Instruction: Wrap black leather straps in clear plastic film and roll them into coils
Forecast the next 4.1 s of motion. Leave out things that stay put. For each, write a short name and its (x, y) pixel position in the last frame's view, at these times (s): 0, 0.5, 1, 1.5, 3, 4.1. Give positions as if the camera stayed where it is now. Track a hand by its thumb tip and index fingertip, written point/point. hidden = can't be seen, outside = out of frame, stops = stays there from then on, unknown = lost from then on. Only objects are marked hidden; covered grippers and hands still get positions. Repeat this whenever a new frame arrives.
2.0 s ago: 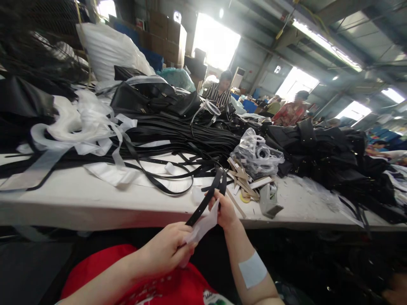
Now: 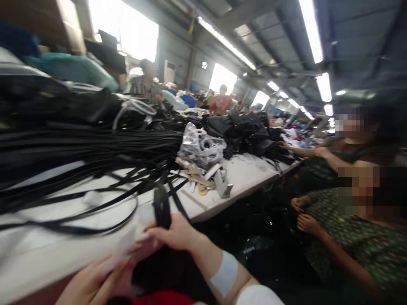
black leather strap: (162, 206) (155, 209) (146, 216) (149, 209) (160, 224) (143, 222)
clear plastic film sleeve: (127, 244) (133, 270) (132, 275) (133, 263) (130, 294) (121, 262)
left hand: (181, 250)/(183, 240) (134, 281)/(138, 295) (131, 286)/(140, 294) (137, 275)/(144, 284) outside (128, 265)/(135, 282)
right hand: (147, 236)/(144, 234) (149, 240)/(141, 242) (145, 254)/(143, 256) (139, 240)/(145, 246) (186, 163)/(178, 174) (147, 199)/(137, 213)

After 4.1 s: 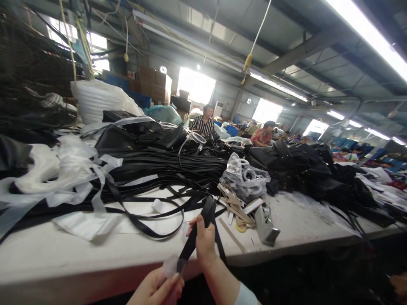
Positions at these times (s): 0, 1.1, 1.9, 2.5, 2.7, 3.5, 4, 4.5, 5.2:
black leather strap: (193, 237) (190, 252) (187, 248) (183, 249) (184, 245) hidden hidden (188, 246) (182, 245)
clear plastic film sleeve: (173, 268) hidden (166, 294) hidden hidden hidden hidden (165, 278) (163, 273)
right hand: (199, 216)/(189, 227) (215, 200)/(203, 217) (206, 210)/(185, 229) (190, 237)/(180, 245) (191, 233)/(188, 240) unknown

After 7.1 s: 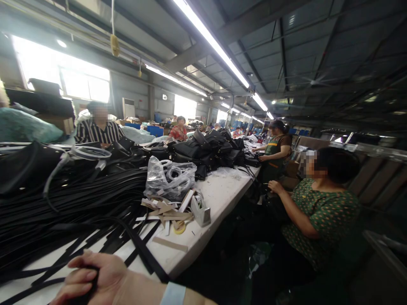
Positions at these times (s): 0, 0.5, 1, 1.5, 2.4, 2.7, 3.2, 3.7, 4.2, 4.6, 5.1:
black leather strap: hidden hidden outside outside outside outside (25, 275) (36, 258) (31, 226) (30, 218) (4, 213)

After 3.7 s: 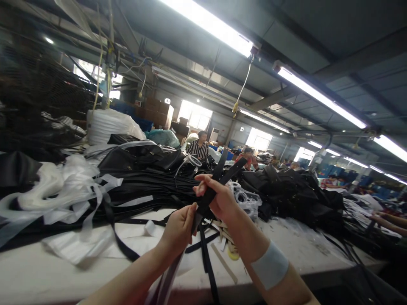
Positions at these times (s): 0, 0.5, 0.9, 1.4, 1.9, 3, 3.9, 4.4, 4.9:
black leather strap: (205, 201) (212, 187) (214, 184) (212, 179) (215, 188) (199, 185) (161, 240) outside (156, 218)
clear plastic film sleeve: (170, 275) (175, 256) (179, 252) (185, 244) (186, 242) (179, 240) (161, 240) outside (156, 218)
left hand: (197, 204)/(195, 224) (204, 185)/(203, 205) (206, 182)/(207, 199) (211, 167)/(210, 188) (214, 174)/(214, 192) (199, 163)/(203, 180) (138, 156)/(147, 167) unknown
right hand: (206, 178)/(197, 181) (225, 157)/(204, 168) (224, 152)/(201, 167) (212, 156)/(192, 170) (236, 143)/(233, 142) (206, 146)/(206, 146) outside outside/(268, 299) (198, 160)/(197, 157)

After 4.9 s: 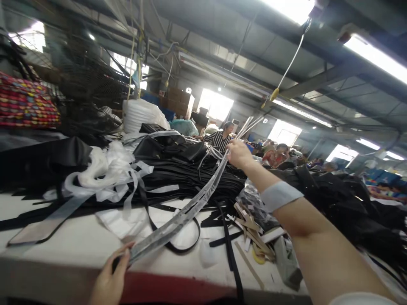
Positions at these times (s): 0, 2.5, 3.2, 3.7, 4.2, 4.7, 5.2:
black leather strap: (188, 212) outside outside outside (220, 277) (283, 303) outside
clear plastic film sleeve: (188, 212) outside outside outside (220, 277) (283, 303) outside
black strap in clear film: (197, 200) (223, 219) stops
right hand: (229, 156)/(228, 152) outside/(341, 304) outside outside outside outside outside

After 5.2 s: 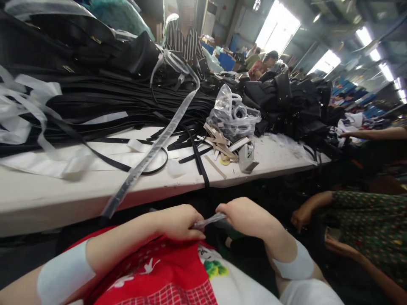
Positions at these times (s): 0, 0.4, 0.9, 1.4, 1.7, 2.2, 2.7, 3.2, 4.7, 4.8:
black leather strap: (211, 220) (208, 187) (185, 175) (206, 184) (184, 195) (200, 191) (203, 204) (181, 182) (173, 171) (170, 168)
clear plastic film sleeve: (211, 220) (208, 187) (185, 175) (206, 184) (184, 195) (200, 191) (203, 204) (181, 182) (173, 171) (170, 168)
left hand: (208, 232)/(202, 234) (179, 203)/(176, 227) (148, 153)/(152, 142) (197, 190)/(198, 210) (181, 161)/(193, 167) (194, 171)/(210, 188) (199, 194)/(193, 217) (174, 163)/(180, 176) (178, 162)/(181, 163) (179, 171)/(178, 172)
right hand: (224, 214)/(221, 215) (245, 183)/(237, 178) (208, 205)/(203, 211) (222, 174)/(221, 171) (176, 238)/(172, 244) (198, 208)/(191, 201) (222, 208)/(217, 201) (208, 202)/(206, 195) (171, 203)/(170, 213) (178, 200)/(177, 211)

